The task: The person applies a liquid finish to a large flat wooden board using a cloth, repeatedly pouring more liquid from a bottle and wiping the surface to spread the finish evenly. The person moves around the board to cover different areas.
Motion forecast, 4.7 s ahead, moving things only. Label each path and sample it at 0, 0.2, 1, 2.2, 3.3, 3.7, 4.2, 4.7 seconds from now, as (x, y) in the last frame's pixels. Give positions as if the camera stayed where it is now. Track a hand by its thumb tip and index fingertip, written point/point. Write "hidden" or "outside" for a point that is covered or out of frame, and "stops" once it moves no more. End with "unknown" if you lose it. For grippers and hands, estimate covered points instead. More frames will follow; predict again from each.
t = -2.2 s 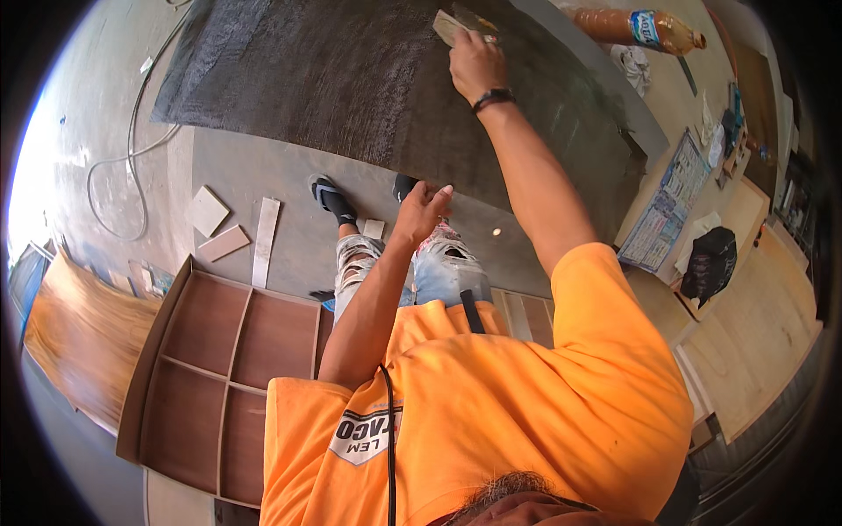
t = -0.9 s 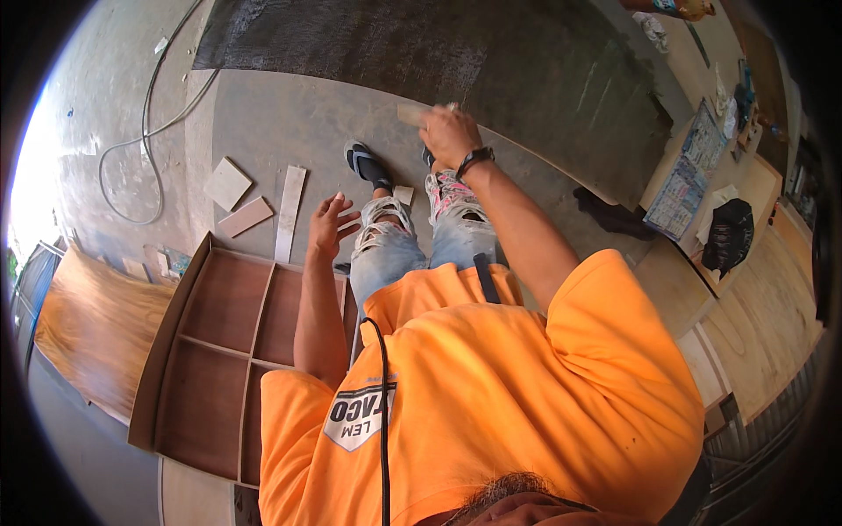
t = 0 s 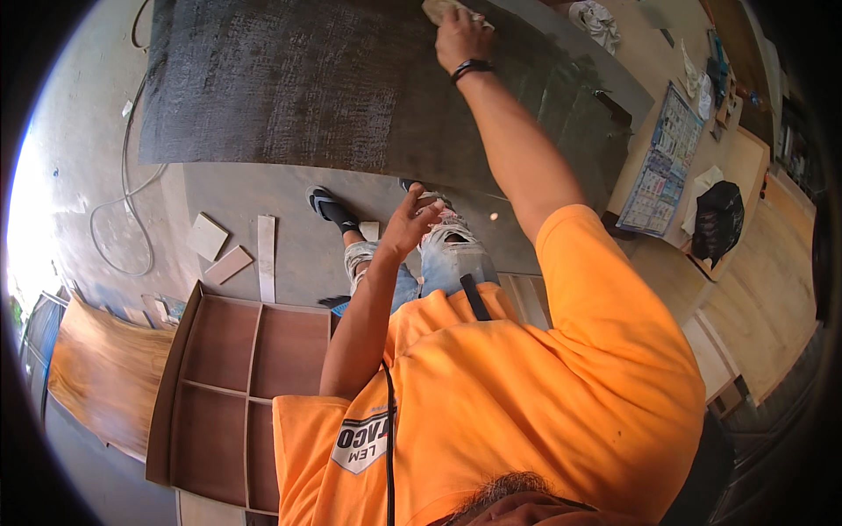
flat pale wooden spreader: (441, 11) (456, 11) (413, 49) (533, 46) (461, 53) (439, 58) (425, 164) (530, 177)
left hand: (438, 202)/(426, 188) (448, 193)/(430, 185) (376, 216)/(367, 213) (404, 235)/(394, 225) (482, 207)/(455, 189) (458, 219)/(451, 210) (328, 269)/(322, 265) (339, 253)/(331, 246)
right hand: (448, 25)/(451, 12) (456, 31)/(462, 17) (420, 58)/(416, 52) (534, 62)/(534, 48) (483, 9)/(484, 13) (448, 68)/(442, 62) (430, 180)/(426, 167) (534, 197)/(530, 180)

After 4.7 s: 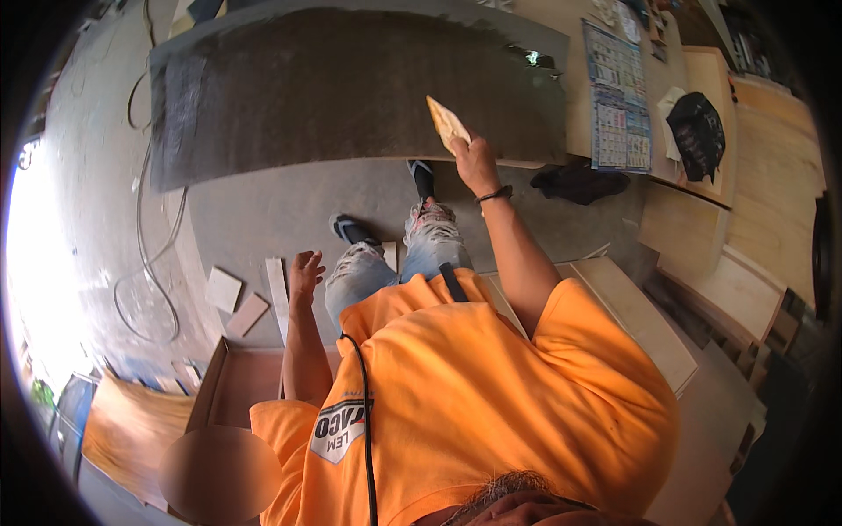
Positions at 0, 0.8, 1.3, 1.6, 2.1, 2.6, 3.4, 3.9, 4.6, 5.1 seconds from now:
flat pale wooden spreader: (449, 124) (554, 66) (496, 51) (440, 47) (411, 86) (380, 132) (452, 35) (458, 36) (405, 94) (407, 177)
left hand: (320, 251)/(316, 251) (420, 174)/(428, 181) (421, 174)/(428, 182) (428, 172)/(437, 178) (434, 188)/(440, 192) (339, 249)/(343, 251) (411, 209)/(413, 212) (448, 170)/(458, 176) (422, 198)/(427, 204) (341, 246)/(346, 251)
right hand: (456, 138)/(453, 129) (553, 70)/(555, 74) (491, 46)/(493, 54) (431, 30)/(436, 37) (384, 44)/(380, 42) (387, 139)/(386, 135) (458, 41)/(455, 33) (455, 43)/(459, 42) (414, 100)/(410, 96) (416, 186)/(413, 182)

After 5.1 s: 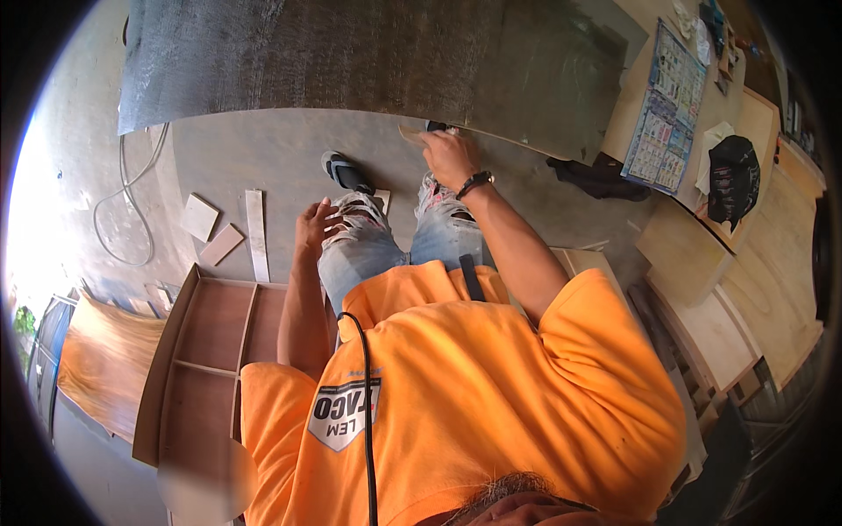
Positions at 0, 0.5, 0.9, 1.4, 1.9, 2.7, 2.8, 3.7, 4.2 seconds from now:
flat pale wooden spreader: (418, 134) (561, 15) (504, 17) (448, 48) (393, 87) (567, 42) (573, 23) (460, 55) (448, 153)
left hand: (327, 200)/(332, 204) (351, 195)/(352, 199) (370, 188)/(371, 194) (337, 207)/(343, 212) (320, 217)/(327, 219) (387, 179)/(389, 180) (453, 168)/(447, 166) (437, 184)/(433, 182) (357, 216)/(349, 214)
right hand: (427, 148)/(425, 142) (564, 30)/(566, 18) (509, 43)/(512, 22) outside (399, 101)/(396, 90) (567, 53)/(568, 53) (566, 32)/(568, 35) (470, 66)/(463, 61) (457, 166)/(452, 157)

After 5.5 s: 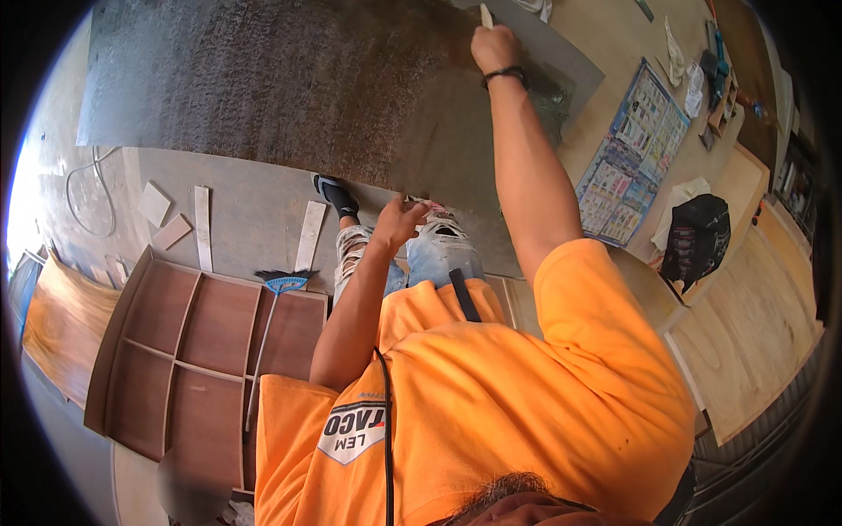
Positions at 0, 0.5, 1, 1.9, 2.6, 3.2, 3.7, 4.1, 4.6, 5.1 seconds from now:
flat pale wooden spreader: (487, 18) (412, 57) (380, 176) (523, 106) (499, 41) (416, 144) (407, 165) (412, 157) (401, 195) (412, 230)
left hand: (427, 202)/(420, 202) (386, 216)/(373, 207) (293, 250)/(287, 246) (432, 207)/(437, 212) (443, 199)/(450, 204) (429, 222)/(429, 208) (434, 224)/(439, 207) (318, 188)/(335, 175) (288, 159)/(306, 159) (290, 161)/(300, 158)
right hand: (478, 28)/(481, 35) (425, 69)/(421, 62) (382, 192)/(381, 181) (527, 120)/(526, 100) (499, 53)/(501, 47) (423, 162)/(419, 145) (409, 182)/(409, 168) (417, 174)/(417, 160) (407, 207)/(403, 196) (419, 246)/(417, 240)

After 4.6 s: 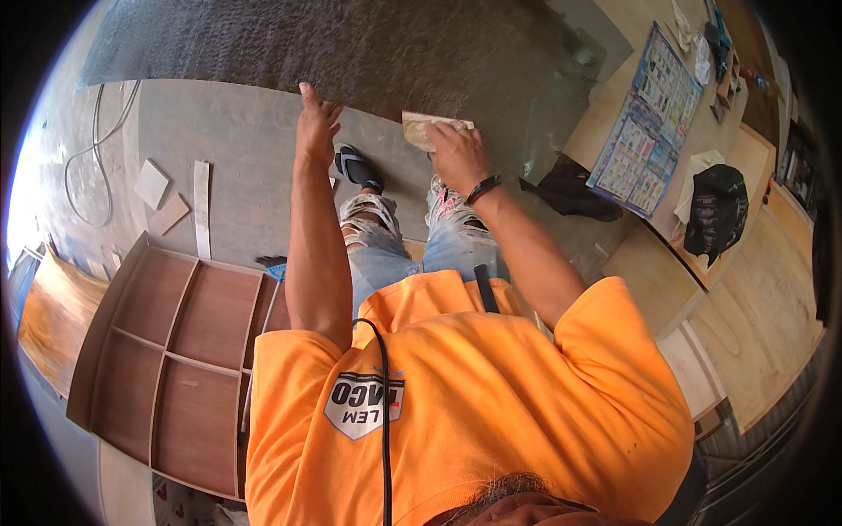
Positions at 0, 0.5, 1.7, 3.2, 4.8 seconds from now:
flat pale wooden spreader: (429, 130) (439, 176) (570, 94) (501, 290) (584, 217)
left hand: (304, 84)/(321, 99) (306, 87)/(314, 99) (273, 184)/(279, 202) unknown
right hand: (436, 144)/(432, 132) (448, 194)/(446, 188) (585, 103)/(575, 95) (505, 305)/(504, 298) (592, 228)/(587, 216)

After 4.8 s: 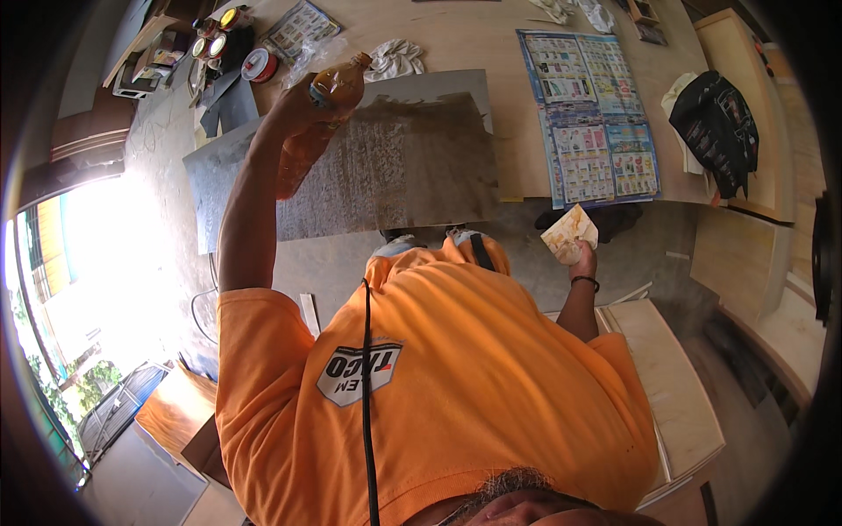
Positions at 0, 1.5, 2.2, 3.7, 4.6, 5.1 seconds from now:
flat pale wooden spreader: (570, 234) (558, 153) (454, 79) (399, 102) (402, 172) (423, 240)
plastic bottle of amber liquid: (317, 118) (357, 92) (328, 79) hidden hidden hidden
left hand: (334, 114)/(326, 72) (377, 96)/(368, 52) (333, 71)/(311, 36) (313, 233)/(313, 242) (348, 220)/(362, 229) (347, 219)/(364, 229)
right hand: (579, 239)/(576, 231) (568, 163)/(565, 154) (450, 83)/(445, 71) (407, 107)/(407, 104) (410, 175)/(411, 173) (425, 243)/(423, 237)

